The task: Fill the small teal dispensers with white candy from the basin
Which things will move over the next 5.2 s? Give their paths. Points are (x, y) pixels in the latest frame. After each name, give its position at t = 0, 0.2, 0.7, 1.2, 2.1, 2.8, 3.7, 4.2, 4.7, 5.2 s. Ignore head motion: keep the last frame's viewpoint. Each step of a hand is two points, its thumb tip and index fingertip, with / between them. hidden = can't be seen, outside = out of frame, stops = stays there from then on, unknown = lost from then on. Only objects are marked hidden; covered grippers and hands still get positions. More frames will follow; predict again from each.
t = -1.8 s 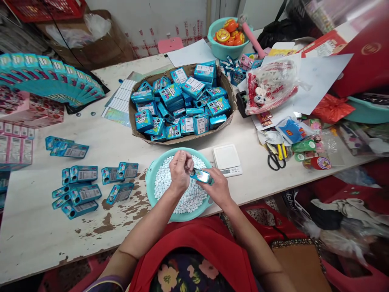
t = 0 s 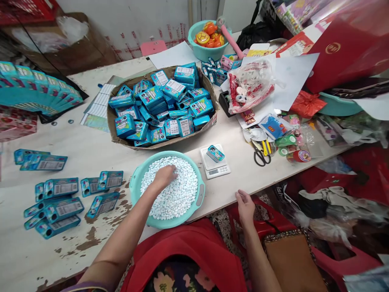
teal candy dispenser: (215, 154) (215, 154) (216, 155) (205, 151) (84, 215) (87, 209) stops
teal candy dispenser: (185, 125) (185, 125) (185, 125) (185, 125) (183, 127) (219, 174) (177, 198) (173, 196) (170, 193) (168, 196)
left hand: (177, 172)/(176, 172) (170, 182)/(172, 182) (211, 152)/(214, 152) (203, 154)/(199, 156) (100, 195)/(97, 200) (175, 175)/(171, 174) (155, 175)/(160, 173) (146, 171)/(154, 175) (145, 171)/(154, 175) (151, 173)/(153, 174)
right hand: (237, 193)/(238, 191) (232, 189)/(234, 186) (235, 190)/(236, 187) (233, 174)/(235, 171) (188, 130)/(185, 121) (225, 175)/(233, 168) (170, 202)/(173, 191) (168, 200)/(172, 186) (165, 200)/(169, 185) (164, 201)/(168, 186)

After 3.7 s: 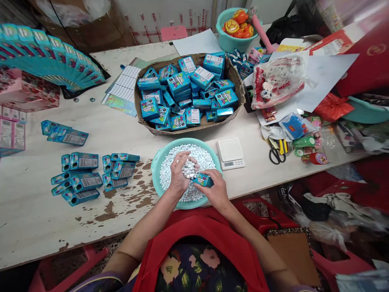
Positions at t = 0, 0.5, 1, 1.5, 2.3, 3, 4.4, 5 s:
teal candy dispenser: (204, 180) (203, 177) (200, 174) (199, 176) (199, 174) (212, 176) (200, 175) (199, 172)
left hand: (188, 156)/(189, 155) (182, 150)/(186, 156) (181, 150)/(187, 156) (188, 152)/(188, 154) (188, 157)/(191, 155) (196, 164)/(194, 166) (180, 151)/(182, 159) (183, 150)/(185, 158)
right hand: (195, 183)/(200, 174) (196, 180)/(201, 168) (193, 180)/(198, 167) (193, 181)/(198, 168) (194, 179)/(199, 166) (211, 181)/(214, 170) (195, 180)/(200, 169) (196, 177)/(201, 166)

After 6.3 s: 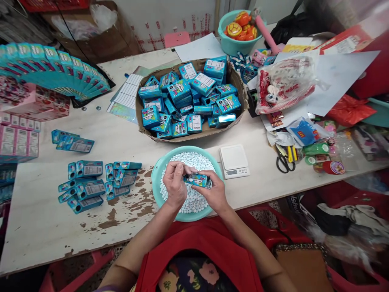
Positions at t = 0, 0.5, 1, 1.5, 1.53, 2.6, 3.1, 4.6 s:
teal candy dispenser: (197, 180) (208, 174) (240, 155) stops
teal candy dispenser: (150, 117) (150, 117) (149, 112) (195, 175) (195, 177) (217, 186) (203, 193) (200, 191)
left hand: (182, 166)/(185, 169) (167, 134)/(163, 127) (154, 121)/(147, 109) (187, 174)/(193, 166) (188, 175)/(193, 167) (192, 168)/(190, 172) (185, 172)/(187, 171) (192, 167)/(193, 170)
right hand: (193, 186)/(199, 174) (205, 180)/(211, 169) (240, 157)/(247, 152) (221, 181)/(226, 168) (221, 182)/(225, 169) (213, 189)/(220, 180) (197, 194)/(201, 186) (194, 192)/(198, 184)

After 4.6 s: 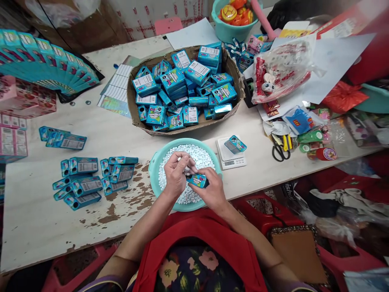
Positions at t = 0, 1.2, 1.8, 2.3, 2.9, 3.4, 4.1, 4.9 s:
teal candy dispenser: (197, 180) (208, 181) (197, 179) (195, 186) (192, 180) (194, 179) (234, 180) (256, 184)
left hand: (188, 156)/(190, 159) (192, 162)/(190, 165) (176, 158)/(178, 163) (175, 158)/(178, 166) (177, 157)/(179, 167) (177, 156)/(178, 164) (212, 147)/(208, 152) (212, 143)/(210, 142)
right hand: (192, 181)/(195, 173) (203, 185)/(208, 175) (190, 183)/(194, 174) (188, 186)/(192, 175) (186, 186)/(191, 175) (187, 185)/(191, 173) (232, 187)/(237, 175) (256, 186)/(261, 180)

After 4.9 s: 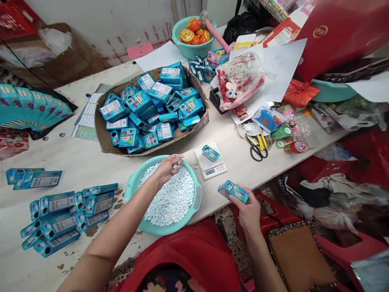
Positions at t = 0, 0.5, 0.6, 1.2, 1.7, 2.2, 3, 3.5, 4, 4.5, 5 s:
teal candy dispenser: (210, 153) (210, 153) (210, 153) (173, 151) (94, 219) (72, 234) stops
teal candy dispenser: (234, 192) (235, 194) (235, 193) (224, 167) (212, 156) (212, 156) (170, 193) (167, 196) (199, 169) (209, 154) (209, 154)
teal candy dispenser: (165, 131) (165, 131) (165, 131) (165, 131) (165, 131) (165, 131) (165, 131) (165, 131) (165, 131) (165, 129) (150, 127)
left hand: (182, 158)/(182, 157) (199, 154)/(197, 156) (205, 150)/(203, 152) (171, 160)/(172, 159) (98, 225)/(94, 226) (175, 184)/(173, 185) (123, 185)/(135, 194) (131, 181)/(140, 186) (152, 173)/(153, 170) (169, 136)/(175, 135) (138, 130)/(142, 124)
right hand: (231, 195)/(238, 187) (232, 196)/(238, 188) (232, 195)/(238, 188) (219, 168)/(228, 161) (221, 166)/(230, 158) (226, 179)/(229, 175) (169, 200)/(170, 188) (163, 202)/(162, 191) (197, 174)/(203, 163) (217, 163)/(229, 153) (202, 181)/(206, 171)

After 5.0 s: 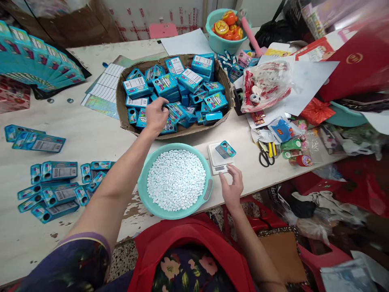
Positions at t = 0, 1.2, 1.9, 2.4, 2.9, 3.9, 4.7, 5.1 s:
teal candy dispenser: (174, 113) (197, 188) (186, 189) (186, 189) (186, 181) (197, 186) (185, 190) (185, 186)
left hand: (164, 113)/(169, 108) (175, 167)/(177, 170) (165, 167)/(166, 169) (164, 162)/(170, 167) (169, 160)/(174, 168) (190, 171)/(187, 170) (164, 166)/(166, 169) (169, 166)/(169, 170)
right hand: (221, 175)/(226, 166) (197, 191)/(199, 182) (181, 192)/(184, 182) (181, 191)/(183, 180) (181, 186)/(184, 176) (194, 190)/(198, 178) (182, 191)/(183, 181) (181, 191)/(182, 180)

